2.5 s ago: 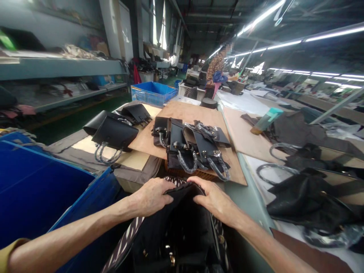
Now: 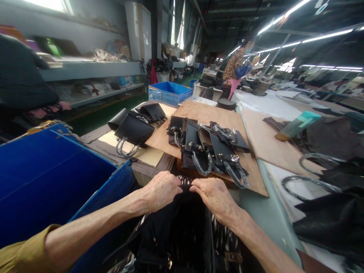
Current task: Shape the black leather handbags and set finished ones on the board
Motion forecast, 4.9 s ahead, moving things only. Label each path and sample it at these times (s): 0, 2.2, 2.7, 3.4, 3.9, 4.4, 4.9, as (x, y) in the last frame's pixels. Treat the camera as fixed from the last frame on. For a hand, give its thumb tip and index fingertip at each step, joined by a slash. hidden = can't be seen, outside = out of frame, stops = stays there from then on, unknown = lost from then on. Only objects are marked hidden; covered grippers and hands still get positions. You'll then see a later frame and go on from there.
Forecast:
black leather handbag: (179, 230) (193, 212) (197, 215) (195, 230) (197, 220) (200, 225) (197, 223)
left hand: (181, 188)/(174, 198) (189, 186)/(179, 157) (158, 194)/(174, 184) (168, 214)/(187, 192) (167, 203)/(191, 191) (178, 199)/(193, 191) (180, 202)/(192, 195)

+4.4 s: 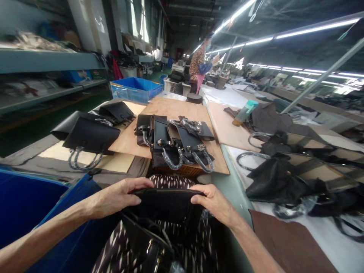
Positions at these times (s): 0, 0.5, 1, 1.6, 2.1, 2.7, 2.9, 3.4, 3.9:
black leather handbag: (164, 224) (161, 222) (162, 223) (160, 224) (165, 222) (162, 224) (159, 223) (154, 224) (152, 227)
left hand: (139, 205)/(157, 190) (141, 207)/(156, 195) (143, 209)/(155, 201) (143, 208)/(155, 201) (147, 208)/(159, 199) (147, 210)/(158, 202) (145, 210)/(156, 200) (143, 211)/(156, 203) (144, 200)/(145, 206)
right hand: (192, 199)/(187, 200) (191, 193)/(187, 197) (193, 192)/(185, 190) (182, 196)/(179, 190) (182, 193)/(182, 194) (182, 191)/(182, 197) (180, 191)/(179, 191) (161, 195)/(161, 198) (158, 195)/(162, 203)

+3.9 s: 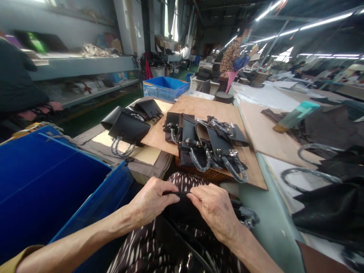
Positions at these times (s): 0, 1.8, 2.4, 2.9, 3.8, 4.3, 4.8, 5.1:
black leather handbag: (185, 226) hidden hidden (186, 202) (203, 222) (183, 246) (183, 238) (184, 235)

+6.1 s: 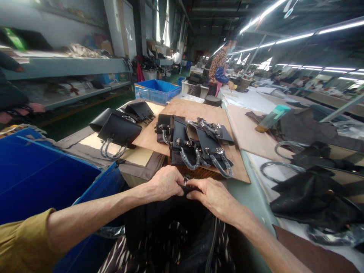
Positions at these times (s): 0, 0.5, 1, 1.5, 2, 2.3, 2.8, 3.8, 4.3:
black leather handbag: (173, 226) (168, 226) (169, 221) (167, 221) (167, 221) (165, 220) (166, 221) (161, 220) (158, 221)
left hand: (182, 193)/(181, 194) (181, 195)/(176, 195) (169, 205)/(174, 187) (164, 196)/(166, 196) (166, 190)/(159, 196) (165, 189)/(156, 193) (167, 191)/(163, 195) (153, 191)/(153, 197) unknown
right hand: (190, 195)/(185, 193) (189, 192)/(190, 200) (185, 194)/(184, 199) (181, 191)/(187, 200) (177, 187)/(188, 194) (176, 185)/(186, 195) (176, 189)/(179, 199) (171, 191)/(180, 198) (161, 191)/(171, 196)

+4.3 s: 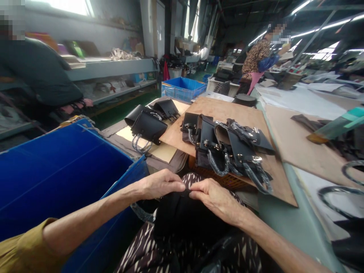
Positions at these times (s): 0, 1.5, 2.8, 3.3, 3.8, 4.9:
black leather handbag: (191, 226) (194, 228) (198, 214) (167, 144) (151, 106) (151, 106)
right hand: (192, 194)/(203, 202) (204, 211)/(204, 214) (228, 200)/(224, 207) unknown

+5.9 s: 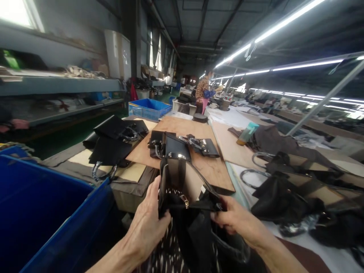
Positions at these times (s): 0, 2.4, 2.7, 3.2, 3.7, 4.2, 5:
black leather handbag: (189, 205) (173, 219) (174, 213) (169, 202) (171, 221) (166, 232) (168, 237)
left hand: (167, 211)/(161, 177) (157, 237)/(162, 211) (153, 236)/(164, 211) (147, 191)/(143, 165) (138, 208)/(160, 202) (143, 222)/(161, 211) (151, 230)/(167, 217)
right hand: (214, 216)/(211, 210) (192, 223)/(202, 206) (196, 225)/(197, 209) (196, 214)/(184, 191) (204, 213)/(192, 190) (198, 217)/(191, 210) (201, 215)/(194, 209)

